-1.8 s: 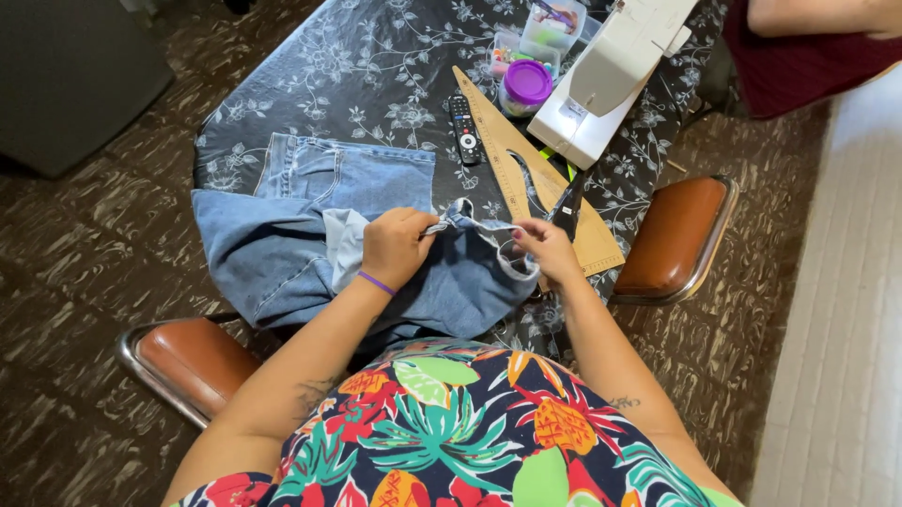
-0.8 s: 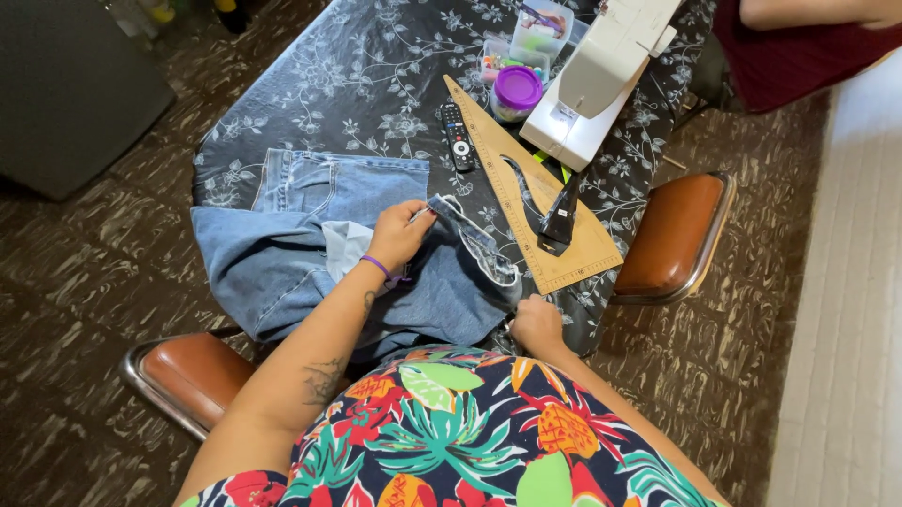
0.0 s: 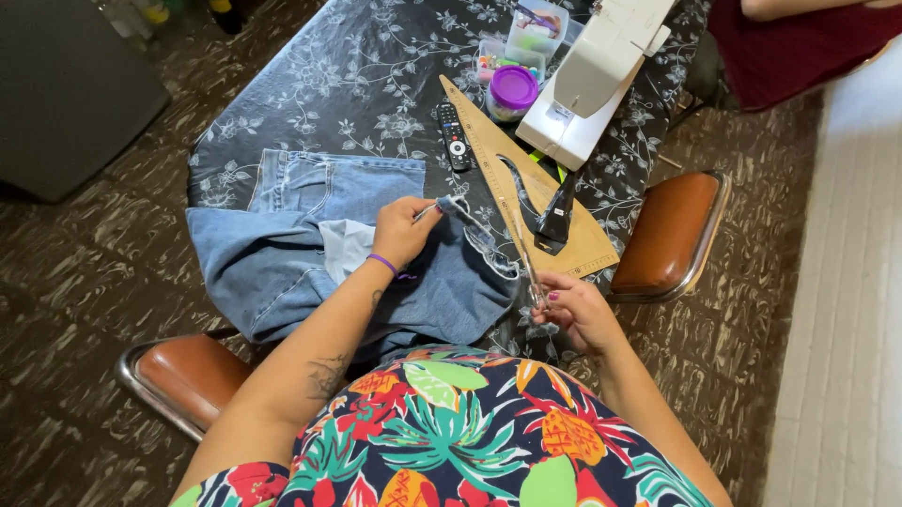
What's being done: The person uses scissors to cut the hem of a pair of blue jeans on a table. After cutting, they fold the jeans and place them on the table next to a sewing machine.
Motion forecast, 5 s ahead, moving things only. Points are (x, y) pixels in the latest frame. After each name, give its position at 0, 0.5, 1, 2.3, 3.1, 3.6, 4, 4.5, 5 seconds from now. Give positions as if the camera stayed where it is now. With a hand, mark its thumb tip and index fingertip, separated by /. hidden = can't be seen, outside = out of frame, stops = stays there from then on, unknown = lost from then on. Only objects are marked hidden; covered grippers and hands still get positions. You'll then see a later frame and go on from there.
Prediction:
metal scissors: (526, 262) (511, 267) (507, 275) (488, 291) (489, 266) (497, 265) (478, 291) (473, 300) (491, 305)
left hand: (438, 206)/(441, 203) (435, 209)/(434, 210) (434, 210)/(433, 213) (427, 213)/(427, 215) (430, 236)/(432, 219) (425, 227)/(422, 209) (440, 230)/(431, 236) (453, 250)/(448, 268) (480, 276)/(471, 290)
right hand: (545, 295)/(535, 278) (554, 289)/(516, 274) (571, 284)/(512, 275) (513, 330)/(494, 292) (510, 299)/(499, 283) (522, 300)/(504, 287) (471, 340)/(477, 328) (457, 333)/(469, 333) (477, 320)/(480, 326)

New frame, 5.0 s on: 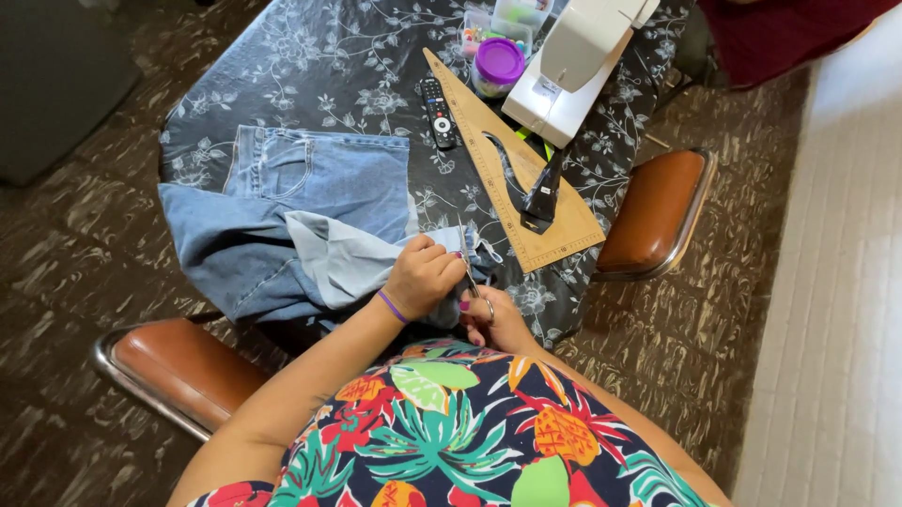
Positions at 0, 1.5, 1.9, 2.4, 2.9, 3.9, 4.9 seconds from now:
blue jeans: (304, 265) (330, 262) (318, 256) (314, 248) stops
metal scissors: (474, 287) (493, 273) stops
left hand: (460, 258)/(452, 273) (486, 245)/(476, 256) (486, 245)/(478, 255) (491, 242)/(479, 251) (491, 242)/(482, 249) (491, 247)/(482, 253) (486, 244)/(483, 245)
right hand: (459, 302)/(463, 308) (475, 305)/(487, 303) (475, 290)/(486, 297) (471, 291)/(484, 295) (472, 285)/(481, 291) (473, 284)/(486, 291) (472, 298)/(484, 294)

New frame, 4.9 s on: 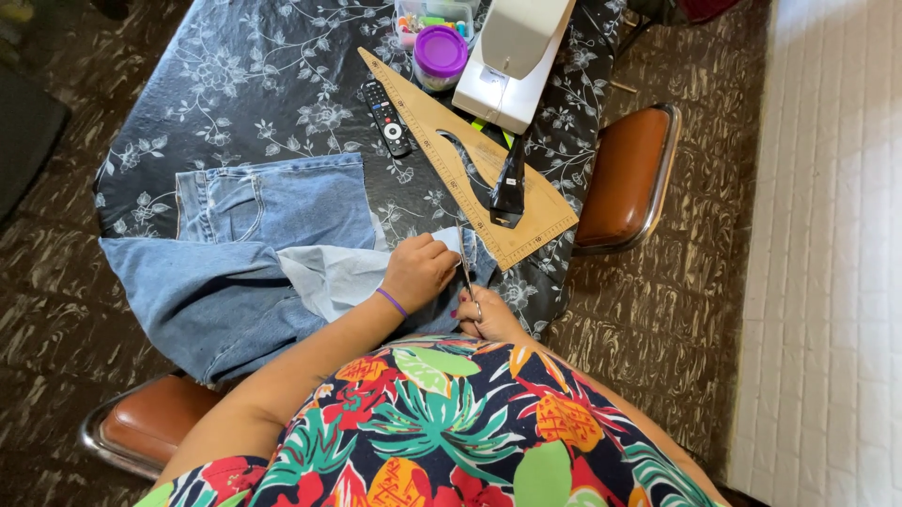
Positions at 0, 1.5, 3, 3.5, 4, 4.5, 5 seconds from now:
metal scissors: (468, 282) hidden (484, 297) stops
left hand: (456, 257)/(453, 259) (427, 243)/(430, 238) (356, 166)/(340, 188) (414, 245)/(441, 215) (407, 237)/(406, 243) (409, 237)/(414, 250) (362, 200)/(364, 212)
right hand: (452, 313)/(463, 306) (448, 246)/(454, 225) (420, 296)/(435, 312) (458, 243)/(456, 266) (481, 253)/(488, 210) (430, 255)/(447, 270) (442, 282)/(468, 303)

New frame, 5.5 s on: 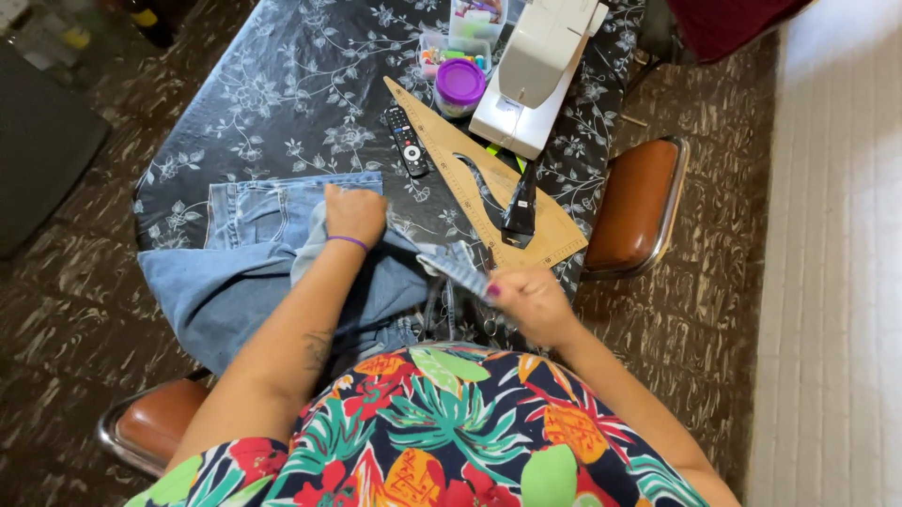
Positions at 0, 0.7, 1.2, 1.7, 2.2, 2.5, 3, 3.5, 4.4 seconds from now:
metal scissors: (452, 307) (452, 307) (452, 307) (452, 307) (452, 307) (452, 307) (452, 307) (452, 307) (494, 298)
left hand: (372, 203)/(377, 215) (448, 259)/(461, 267) (453, 267)/(458, 274) (452, 262)/(452, 269) (455, 274)/(458, 276) (449, 271)/(452, 274) (445, 273)/(447, 272) (413, 250)/(416, 246) (422, 251)/(423, 253)
right hand: (486, 290)/(509, 319) (549, 199)/(549, 214) (466, 225)/(485, 251) (510, 209)/(507, 215) (504, 207)/(503, 210) (498, 206)/(498, 210) (480, 228)/(489, 218) (503, 315)/(519, 295) (511, 318)/(513, 320)

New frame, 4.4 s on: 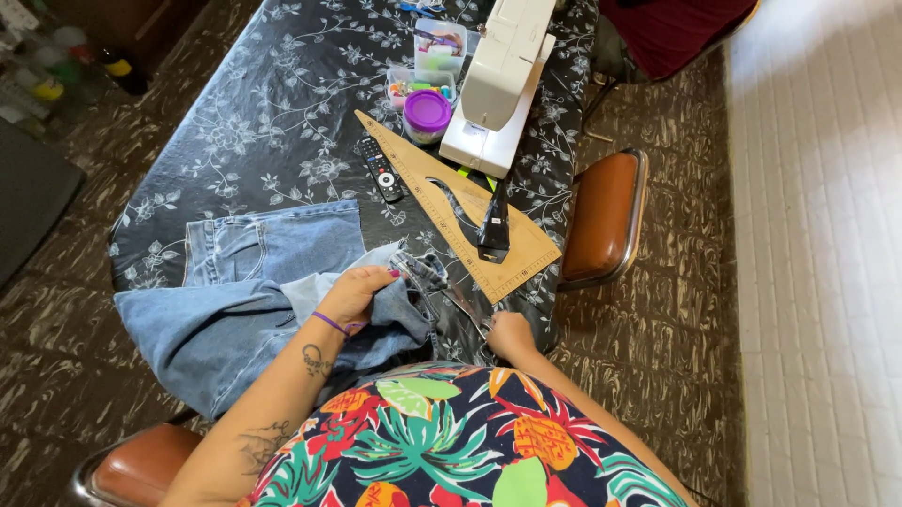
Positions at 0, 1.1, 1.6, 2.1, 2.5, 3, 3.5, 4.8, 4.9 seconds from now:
metal scissors: (469, 313) (469, 339) (463, 336) (471, 323) (468, 316) (464, 314) (458, 307) (466, 299) (468, 299)
left hand: (400, 275)/(401, 277) (413, 265)/(409, 264) (419, 269)/(416, 268) (414, 266)/(411, 265) (415, 260)/(411, 261) (415, 267)/(411, 266) (417, 271)/(410, 271) (436, 292)/(446, 263) (438, 295)/(449, 274)
right hand: (493, 334)/(495, 336) (495, 372)/(488, 360) (481, 364)/(475, 355) (487, 355)/(483, 348) (481, 356)/(480, 345) (480, 354)/(478, 343) (475, 344)/(472, 332) (459, 340)/(459, 333) (461, 342)/(461, 336)

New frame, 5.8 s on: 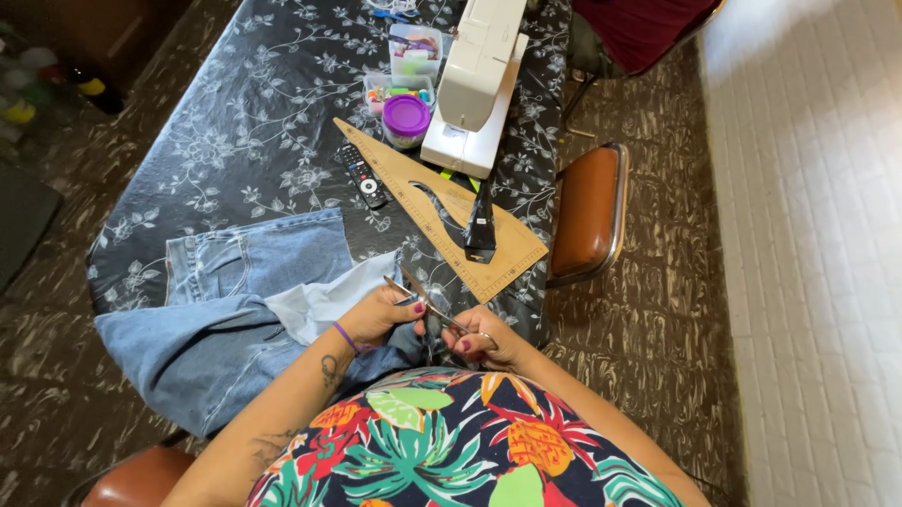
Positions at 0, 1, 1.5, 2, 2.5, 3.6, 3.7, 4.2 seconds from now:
blue jeans: (268, 341) (265, 346) (267, 348) (278, 352) (281, 356) (291, 349) stops
metal scissors: (433, 308) (434, 308) (432, 310) (437, 313) (443, 318) (447, 265) (447, 263) (469, 299)
left hand: (434, 304)/(426, 325) (432, 304)/(418, 321) (433, 304)/(419, 321) (437, 307)/(425, 322) (447, 318)/(433, 334) (437, 325)/(430, 281) (428, 319)/(417, 278) (386, 278)/(386, 276)
right hand: (452, 348)/(448, 348) (463, 341)/(443, 343) (459, 346)/(445, 346) (462, 343)/(447, 346) (472, 341)/(454, 345) (440, 323)/(451, 300) (440, 312)/(450, 294) (459, 331)/(461, 313)

